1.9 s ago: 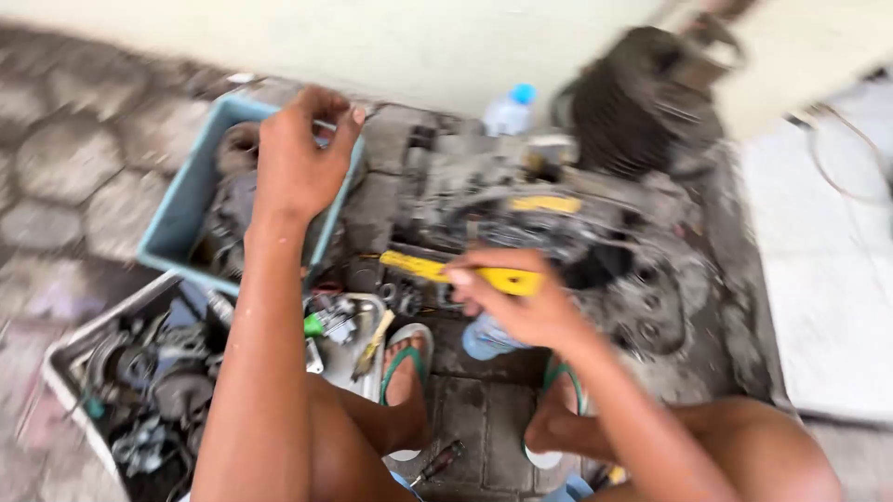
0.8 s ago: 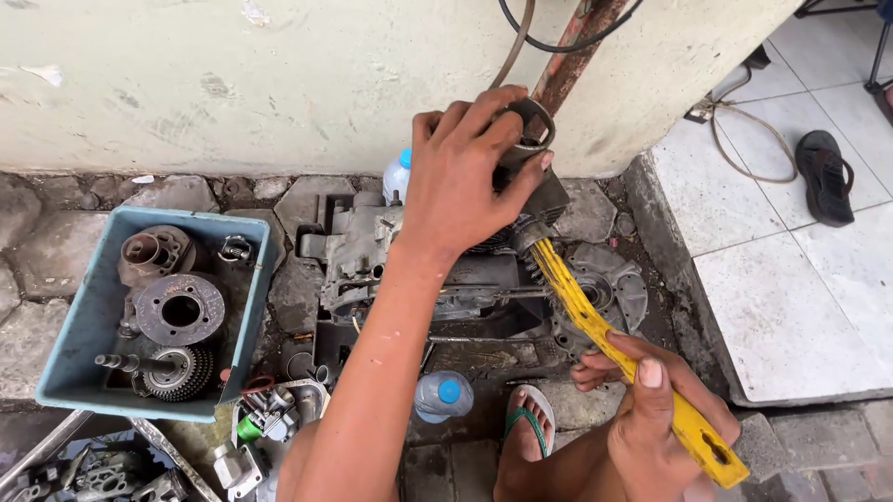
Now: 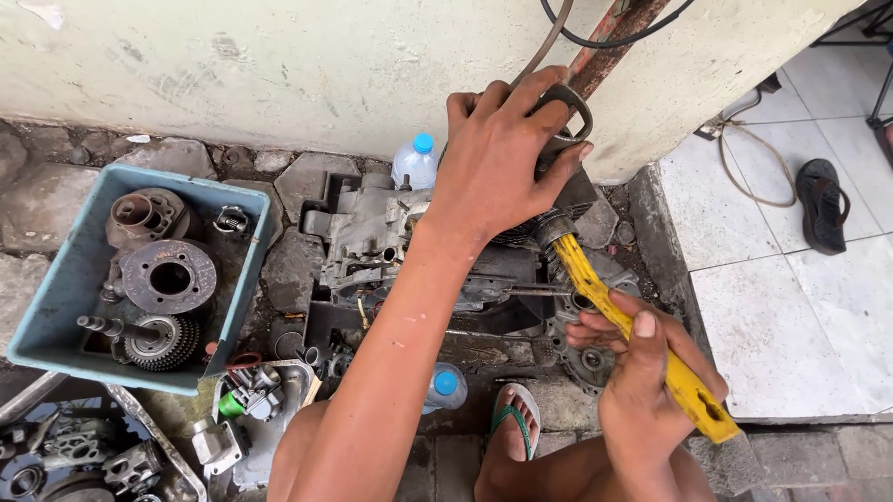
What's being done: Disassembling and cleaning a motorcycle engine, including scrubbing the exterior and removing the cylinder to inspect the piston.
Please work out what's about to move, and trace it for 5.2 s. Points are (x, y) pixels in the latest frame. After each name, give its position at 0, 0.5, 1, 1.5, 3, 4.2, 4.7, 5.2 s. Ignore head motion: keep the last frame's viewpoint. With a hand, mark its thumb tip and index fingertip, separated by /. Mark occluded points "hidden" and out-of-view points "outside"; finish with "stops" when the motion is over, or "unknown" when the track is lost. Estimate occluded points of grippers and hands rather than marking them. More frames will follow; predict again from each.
yellow-handled wire brush: (621, 318) (623, 318) (626, 312) (626, 301) (648, 352) (626, 337) (607, 287) (657, 366)
right hand: (645, 311)/(614, 297) (653, 315)/(620, 315) (652, 379)/(676, 335) (634, 327)/(647, 302) (660, 399)/(650, 347) (636, 380)/(623, 321) (620, 316)/(612, 302) (674, 411)/(657, 349)

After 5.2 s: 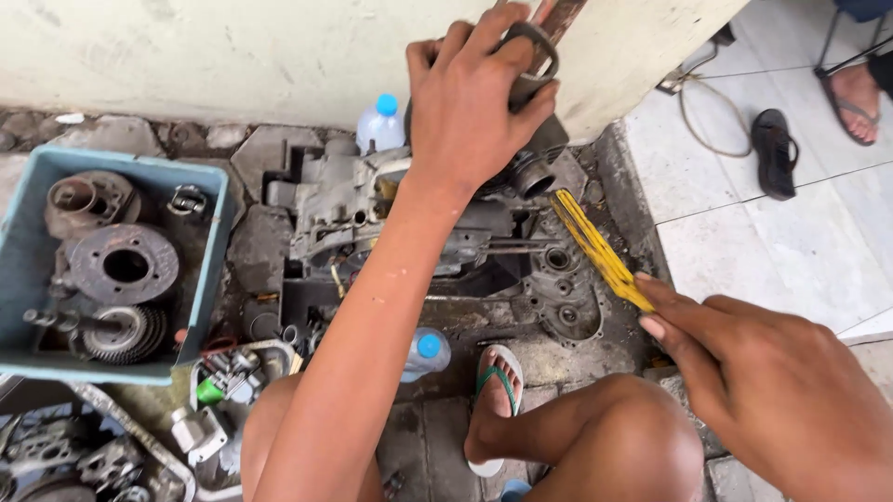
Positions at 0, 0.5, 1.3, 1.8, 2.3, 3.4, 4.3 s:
yellow-handled wire brush: (639, 298) (593, 241) (606, 249) (611, 252) (653, 288) (665, 280) (585, 256)
right hand: (657, 337)/(638, 283) (612, 271)/(599, 250) (617, 272)/(603, 233) (625, 271)/(623, 238) (700, 294)/(691, 298) (720, 289)/(705, 293) (615, 279)/(592, 252)

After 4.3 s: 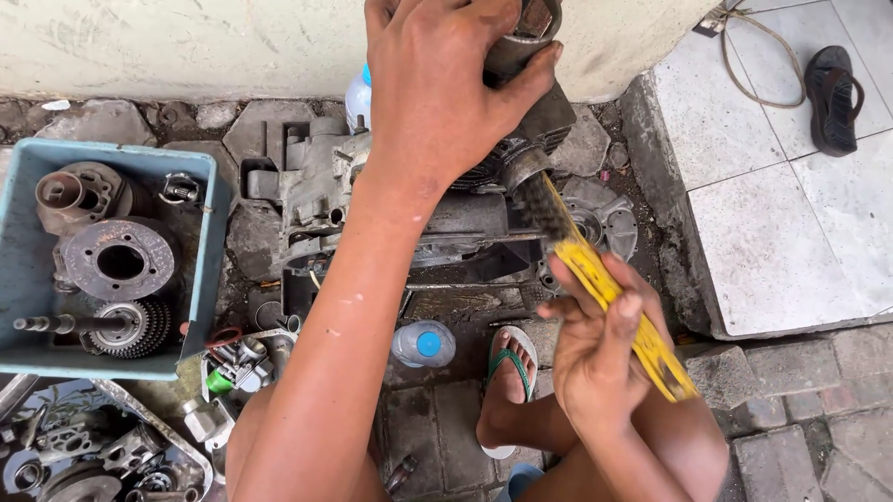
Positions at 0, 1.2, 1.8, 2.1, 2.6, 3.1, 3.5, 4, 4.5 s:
yellow-handled wire brush: (593, 272) (650, 355) (637, 329) (550, 294) (556, 300) (549, 283) (547, 281) (528, 341) (550, 369)
left hand: (547, 55)/(513, 43) (544, 56)/(496, 55) (536, 62)/(489, 63) (542, 64)/(501, 57) (540, 64)/(487, 62) (544, 58)/(486, 60) (546, 57)/(488, 65) (523, 79)/(506, 11) (509, 94)/outside
right hand: (628, 304)/(602, 267) (642, 392)/(638, 372) (602, 340)/(614, 272) (529, 289)/(521, 186) (531, 305)/(515, 195) (515, 285)/(510, 195) (514, 284)/(513, 196) (532, 331)/(506, 245) (542, 351)/(533, 310)

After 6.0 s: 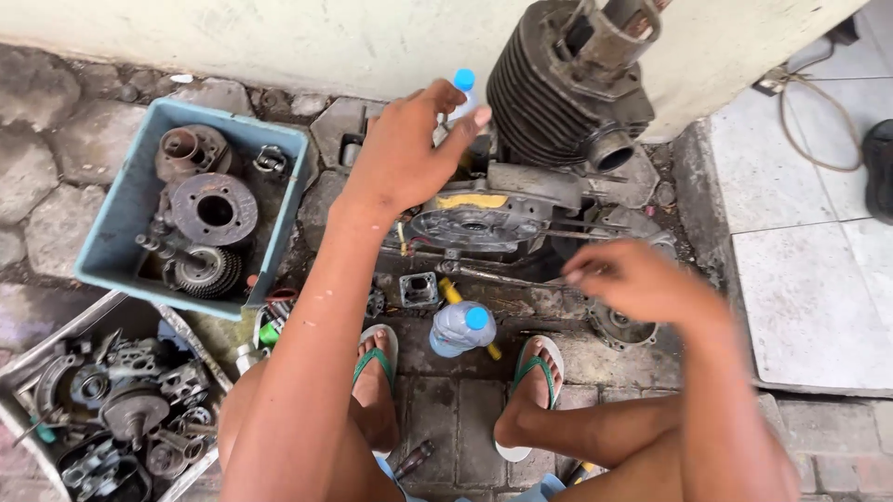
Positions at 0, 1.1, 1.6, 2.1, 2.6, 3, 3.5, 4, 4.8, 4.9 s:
finned engine cylinder: (572, 86) (643, 41) (798, 136) (808, 208) (755, 160) (820, 133) (774, 110) (716, 140) (696, 161) (697, 162)
left hand: (483, 119)/(465, 97) outside (743, 178)/(768, 16) (730, 281)/(788, 140) (718, 177)/(757, 28) (793, 211)/(768, 51) (647, 158)/(665, 72) (622, 116)/(652, 69) (612, 97)/(627, 99) (608, 102)/(621, 106)
right hand: (575, 275)/(565, 277) (711, 48)/(673, 47) outside/(783, 112) outside/(847, 183) (884, 149)/(794, 130) outside/(859, 129) outside/(805, 89) (829, 86)/(716, 125) (850, 64)/(734, 134) (841, 79)/(745, 123)

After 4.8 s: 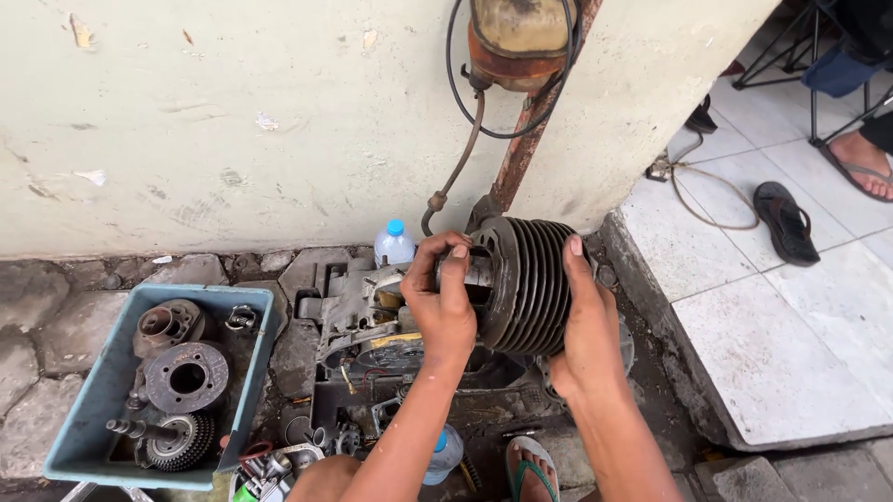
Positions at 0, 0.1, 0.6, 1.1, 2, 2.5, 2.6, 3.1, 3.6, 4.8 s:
finned engine cylinder: (519, 284) (522, 284) (568, 278) (600, 292) (583, 305) (563, 307) (561, 309) (554, 308) stops
left hand: (455, 248)/(468, 247) (457, 250)/(469, 249) (504, 252)/(511, 237) (478, 314)/(455, 285) (476, 334)/(443, 267) (476, 335)/(444, 268) (475, 337)/(443, 270) (476, 337)/(443, 270) (478, 338)/(445, 271) (498, 408)/(507, 349)
right hand: (562, 221)/(554, 254) (564, 228)/(557, 245) (594, 229)/(577, 249) (615, 241)/(618, 274) (603, 262)/(610, 286) (579, 260)/(582, 285) (585, 261)/(587, 283) (566, 263)/(562, 280) (569, 270)/(565, 273) (570, 266)/(561, 283)

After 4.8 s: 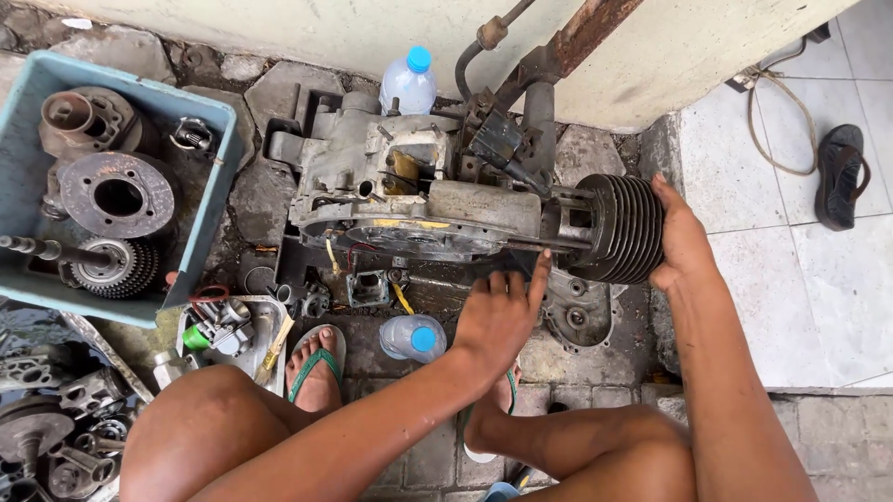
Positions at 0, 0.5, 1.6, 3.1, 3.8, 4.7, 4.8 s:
finned engine cylinder: (608, 229) (611, 227) (606, 216) (612, 224) (604, 225) (597, 214) (598, 212)
left hand: (508, 321)/(540, 260) (524, 299)/(536, 250) (549, 240)/(567, 254) (558, 252)/(572, 261) (548, 269)/(574, 277) (538, 226)/(576, 252) (538, 226)/(573, 253)
right hand: (654, 180)/(630, 197) (651, 169)/(625, 195) (641, 158)/(617, 193) (651, 180)/(637, 183) (644, 170)/(623, 198) (645, 162)/(623, 187) (646, 161)/(623, 187)

